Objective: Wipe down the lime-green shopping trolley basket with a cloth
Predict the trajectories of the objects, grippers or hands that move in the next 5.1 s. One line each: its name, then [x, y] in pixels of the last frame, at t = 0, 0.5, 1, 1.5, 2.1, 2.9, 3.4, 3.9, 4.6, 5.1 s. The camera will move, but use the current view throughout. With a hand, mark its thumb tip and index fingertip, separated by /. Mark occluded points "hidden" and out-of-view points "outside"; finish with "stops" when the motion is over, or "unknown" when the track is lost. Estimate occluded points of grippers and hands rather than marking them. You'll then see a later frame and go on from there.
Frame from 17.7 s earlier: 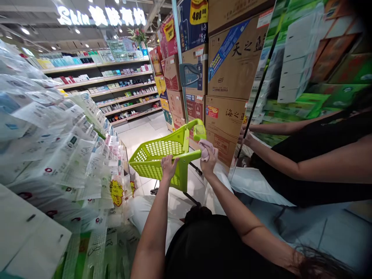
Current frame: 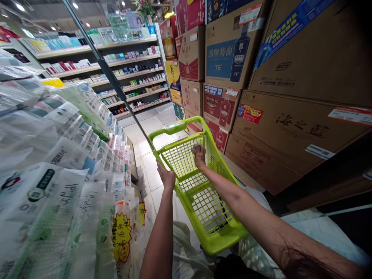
lime-green shopping trolley: [199, 187] [199, 189] [200, 189] [201, 186] [201, 188] [200, 189] [200, 187] [198, 185] [195, 173] [193, 167]
pale pink cloth: [197, 153] [192, 159] [182, 153] [170, 151] [173, 165] [177, 145] [181, 142] [202, 141] [159, 152] [150, 161]
left hand: [171, 172]/[156, 161] [172, 172]/[157, 161] [172, 172]/[157, 161] [172, 172]/[158, 161] [165, 165]/[159, 162] [165, 164]/[159, 162] [168, 167]/[157, 162] [165, 167]/[155, 163] [168, 173]/[153, 166] unknown

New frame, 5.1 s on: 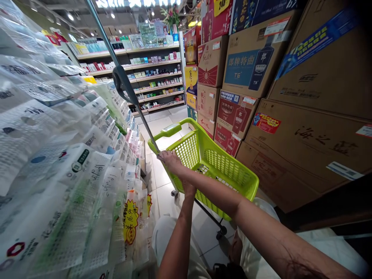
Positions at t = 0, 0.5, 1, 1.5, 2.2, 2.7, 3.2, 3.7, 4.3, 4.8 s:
lime-green shopping trolley: [202, 168] [201, 163] [202, 161] [200, 157] [194, 157] [187, 156] [185, 159] [189, 165] stops
pale pink cloth: [162, 156] [172, 158] [188, 166] [197, 164] [222, 174] [235, 175] [232, 175] [245, 183] hidden hidden
right hand: [167, 163]/[162, 155] [176, 165]/[170, 157] [194, 176]/[184, 166] [203, 170]/[194, 165] [227, 178]/[218, 172] [239, 179]/[228, 172] [231, 177]/[231, 171] [247, 175]/[242, 173] unknown

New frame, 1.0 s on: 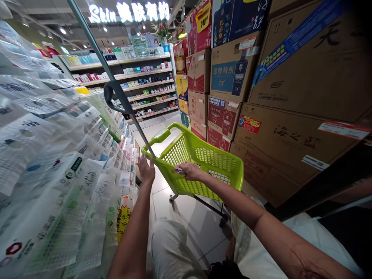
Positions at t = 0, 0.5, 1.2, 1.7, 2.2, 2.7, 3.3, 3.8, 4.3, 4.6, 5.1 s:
lime-green shopping trolley: [193, 163] [191, 159] [186, 159] [179, 160] [177, 162] [181, 168] [182, 169] [181, 167] [182, 168] stops
pale pink cloth: [180, 169] [189, 166] [213, 174] [225, 174] [222, 174] [234, 181] hidden hidden [229, 191] [226, 191] [224, 193]
left hand: [151, 159]/[147, 154] [161, 157]/[160, 160] [155, 156]/[148, 152] [192, 174]/[188, 178] [192, 176]/[186, 180] [198, 181]/[191, 184] [198, 180]/[190, 183] stops
right hand: [186, 177]/[176, 169] [194, 172]/[186, 167] [218, 177]/[209, 173] [229, 178]/[218, 172] [221, 177]/[221, 171] [236, 174]/[232, 172] unknown

